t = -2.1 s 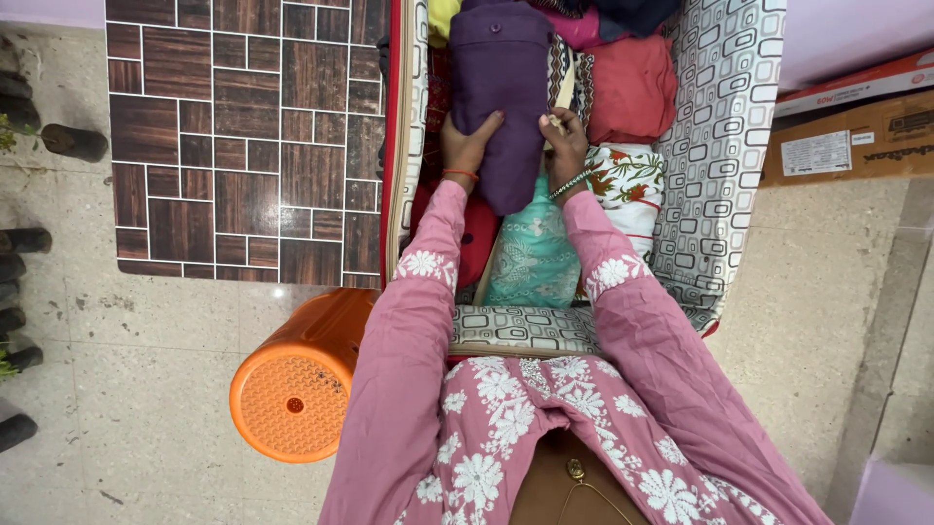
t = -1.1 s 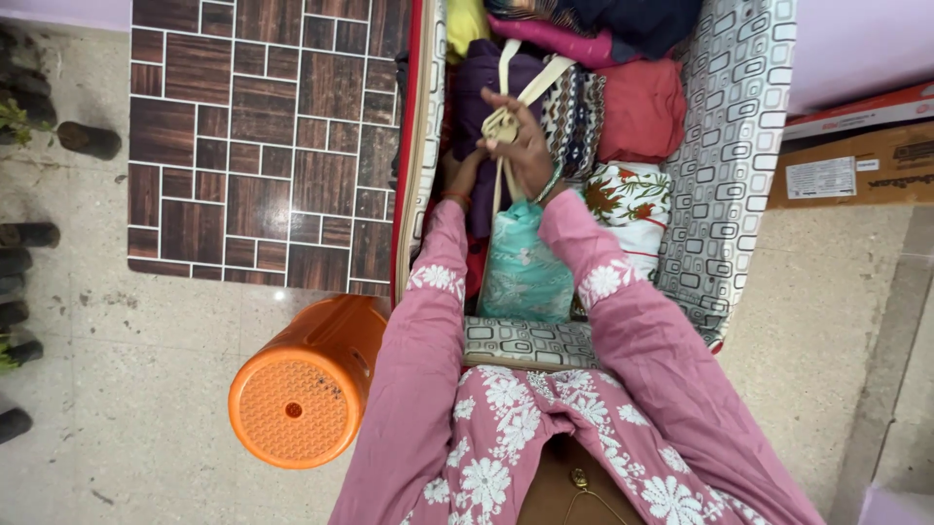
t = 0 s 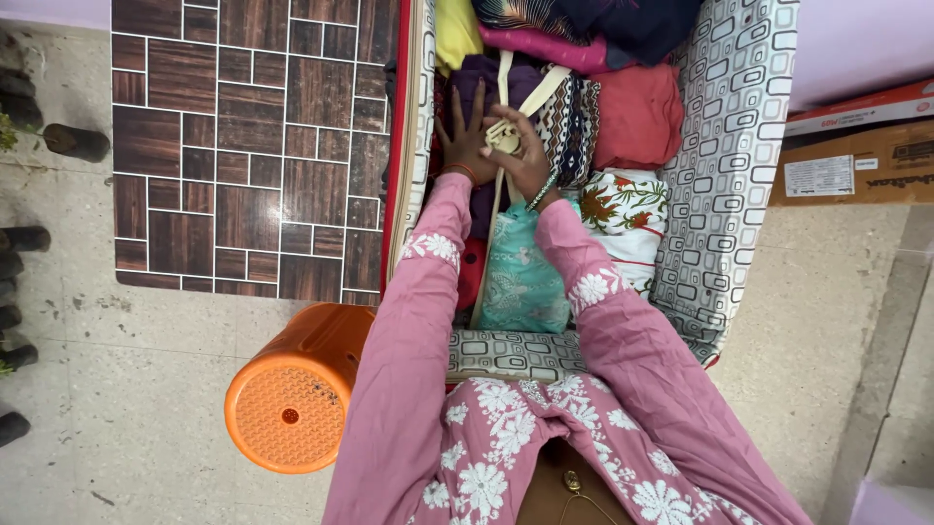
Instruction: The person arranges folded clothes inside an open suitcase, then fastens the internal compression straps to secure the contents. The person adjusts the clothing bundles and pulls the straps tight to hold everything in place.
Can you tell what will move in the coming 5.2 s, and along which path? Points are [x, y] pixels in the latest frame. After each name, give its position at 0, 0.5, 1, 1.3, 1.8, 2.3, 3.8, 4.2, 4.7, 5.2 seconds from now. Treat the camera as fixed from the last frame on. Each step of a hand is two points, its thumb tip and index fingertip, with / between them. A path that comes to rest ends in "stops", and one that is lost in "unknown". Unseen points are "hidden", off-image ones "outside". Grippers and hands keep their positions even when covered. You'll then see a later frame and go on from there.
folded purple garment: [492, 124] [491, 123] [486, 142] [481, 178] stops
folded turquoise embroidered garment: [525, 273] [525, 273] [525, 273] [533, 278] [536, 277] [536, 289] [630, 214] [615, 229] [551, 273] [536, 271]
cream compression straps with buckle: [504, 136] [512, 143] [517, 155] [515, 155] [515, 155] [513, 145] [517, 156] stops
left hand: [512, 151]/[501, 96] [506, 150]/[494, 90] [491, 172]/[489, 135] [501, 190]/[495, 175] [522, 208]/[512, 187] [516, 199]/[512, 184] [540, 217]/[523, 208] [531, 215]/[520, 211] [540, 218]/[529, 206] [540, 226]/[527, 209]
right hand: [489, 149]/[501, 106] [499, 151]/[539, 110] [517, 191]/[547, 144] [554, 227]/[575, 189] [544, 269]/[564, 198] [541, 280]/[539, 235] [651, 203]/[685, 180] [639, 216]/[666, 190] [557, 257]/[557, 214] [540, 235]/[545, 190]

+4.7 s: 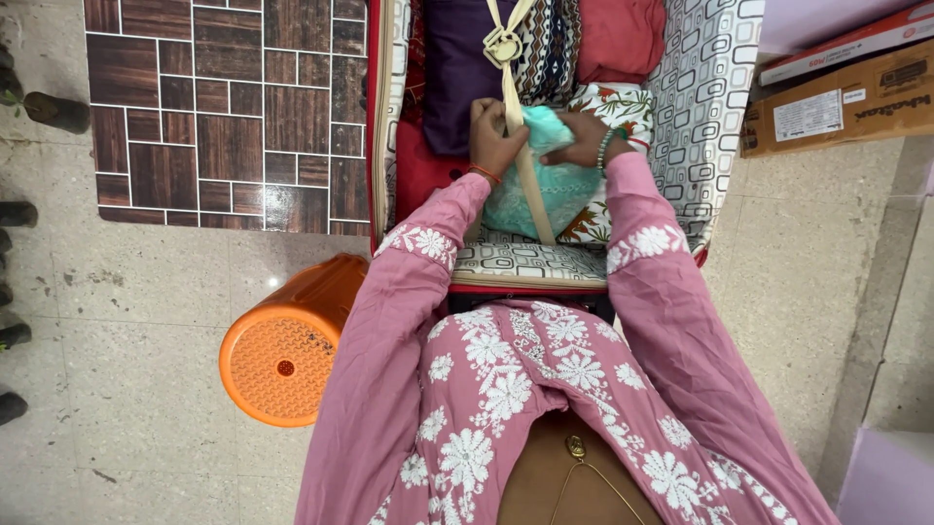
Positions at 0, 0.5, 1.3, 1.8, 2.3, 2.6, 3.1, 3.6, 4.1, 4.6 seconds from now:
folded turquoise embroidered garment: [537, 178] [523, 186] [524, 183] [516, 181] [528, 172] stops
red garment with black dots: [423, 171] [423, 171] [423, 171] [423, 171] [423, 173] [422, 177] [422, 177] [447, 183] stops
left hand: [526, 126]/[514, 114] [525, 130]/[512, 114] [507, 167]/[501, 133] [481, 117]/[453, 98] [472, 132]/[465, 123] [474, 138]/[467, 126] [483, 149]/[466, 128] [450, 140]/[443, 131] [461, 155]/[442, 118] [468, 151]/[449, 127]
right hand: [543, 165]/[542, 124] [527, 153]/[531, 106] [541, 158]/[550, 139] [534, 141]/[543, 104] [487, 185]/[478, 162] [494, 193]/[483, 164] [494, 187]/[487, 164] [495, 185]/[487, 163] stops

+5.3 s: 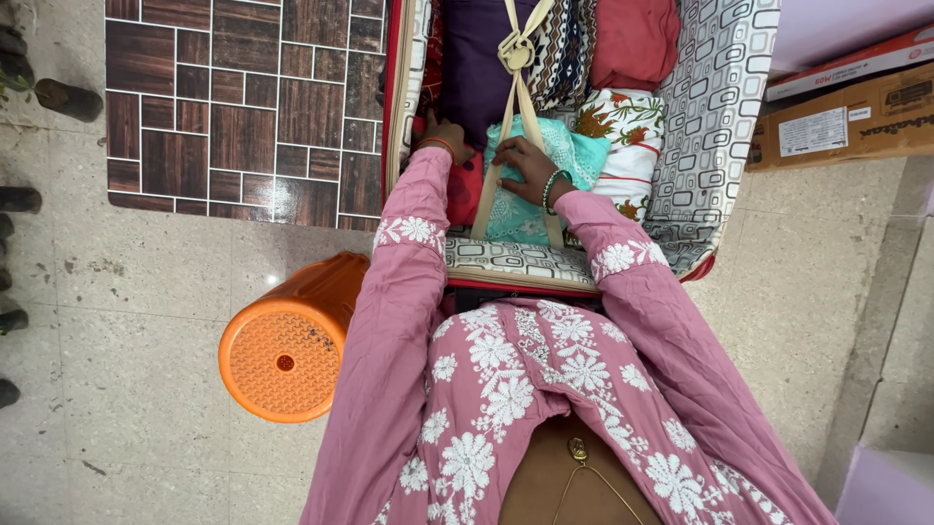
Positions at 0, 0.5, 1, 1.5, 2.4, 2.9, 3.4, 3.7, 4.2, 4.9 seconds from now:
left hand: [474, 156]/[458, 137] [473, 156]/[457, 138] [472, 156]/[456, 138] [454, 149]/[446, 128] [454, 141]/[433, 113] [459, 153]/[434, 122] [460, 146]/[421, 115] [458, 127]/[419, 117] [431, 93]/[409, 101] [469, 114]/[443, 113]
right hand: [500, 185]/[496, 165] [500, 184]/[496, 165] [499, 186]/[496, 166] [500, 187]/[495, 167] [453, 203]/[460, 141] [462, 217]/[466, 136] [464, 214]/[467, 146] [463, 214]/[467, 148] [463, 218]/[465, 152] [474, 169]/[473, 142]

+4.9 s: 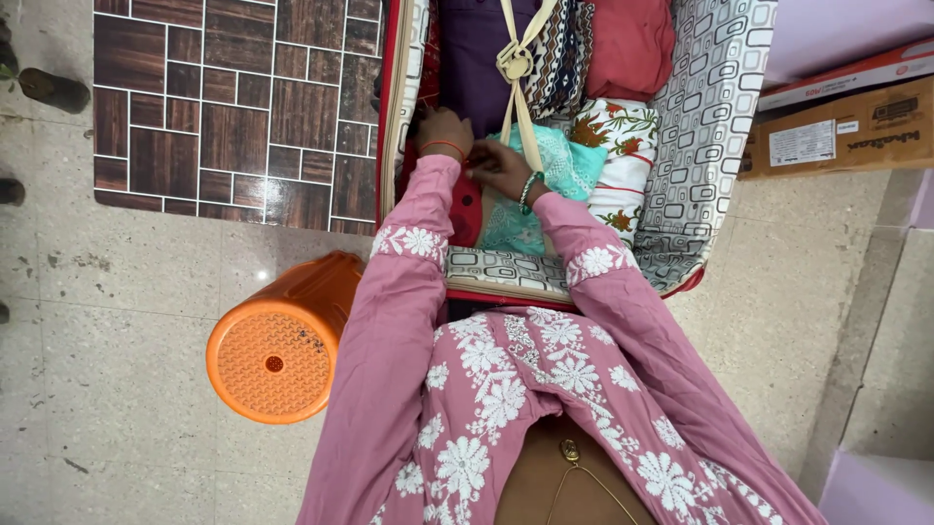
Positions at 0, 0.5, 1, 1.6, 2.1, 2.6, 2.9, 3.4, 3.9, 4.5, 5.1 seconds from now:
red garment with black dots: [460, 204] [456, 198] [457, 203] [451, 198] [451, 200] [453, 201] [428, 189] stops
left hand: [466, 119]/[440, 117] [470, 99]/[441, 113] [456, 102]/[460, 101] [429, 104]/[414, 123] [417, 108]/[410, 129] [422, 109]/[419, 130] [458, 104]/[409, 123] [505, 138]/[478, 85] [502, 135]/[474, 82] [500, 142]/[469, 94] [503, 146]/[472, 96]
right hand: [470, 175]/[470, 147] [476, 157]/[483, 141] [475, 148]/[494, 120] [471, 162]/[488, 124] [481, 150]/[491, 129] [478, 151]/[487, 132] [470, 168]/[485, 129] [488, 161]/[519, 106] [572, 88]/[606, 72] [598, 49]/[643, 40] outside

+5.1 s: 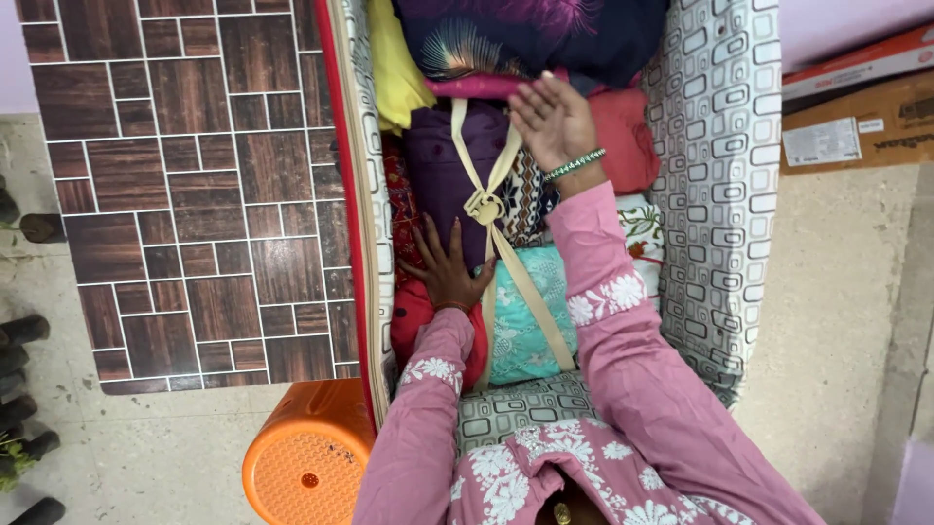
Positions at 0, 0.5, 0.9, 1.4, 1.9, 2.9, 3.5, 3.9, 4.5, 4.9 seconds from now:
navy garment with pink feather print: [531, 32] [530, 19] [529, 18] [531, 12] [528, 15] [543, 16] [539, 14] [536, 17] [536, 20] [538, 34]
right hand: [553, 79]/[535, 82] [532, 1]/[509, 9] [590, 55]/[544, 73] outside/[610, 30] [651, 18]/[611, 15] [479, 6]/[465, 10] outside/[550, 25] [564, 15]/[550, 25] [596, 21]/[622, 12] [515, 68]/[595, 40]

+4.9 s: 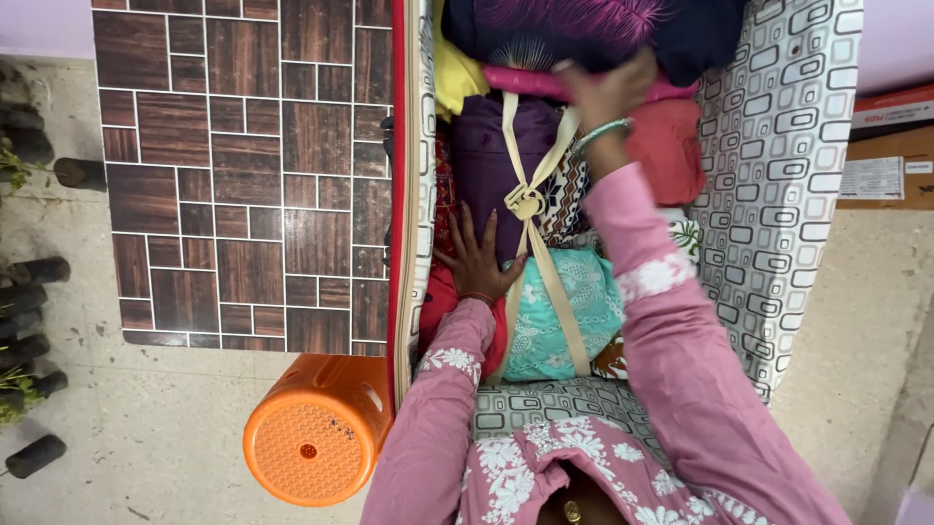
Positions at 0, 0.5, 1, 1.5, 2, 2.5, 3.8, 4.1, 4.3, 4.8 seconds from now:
folded purple garment: [496, 175] [496, 175] [496, 175] [496, 175] [505, 168] [510, 188] [495, 179] stops
cream compression straps with buckle: [525, 203] [525, 203] [525, 203] [525, 203] [536, 227] [545, 227] [543, 230] [538, 234] [537, 235] [539, 241]
left hand: [525, 255]/[492, 213] [528, 254]/[494, 210] [531, 251]/[499, 208] [496, 197]/[472, 192] [498, 141]/[451, 135] [514, 159]/[494, 142] [540, 172]/[526, 135] [516, 202]/[517, 192] [514, 204]/[520, 196] [540, 225]/[526, 196]
right hand: [565, 64]/[651, 45] [445, 103]/[434, 56] [455, 129]/[452, 77] [527, 200]/[551, 156] [527, 222]/[565, 182] [535, 219]/[547, 196] [526, 222]/[535, 196] [530, 221]/[540, 201] [535, 219]/[540, 203] [553, 196]/[546, 198]

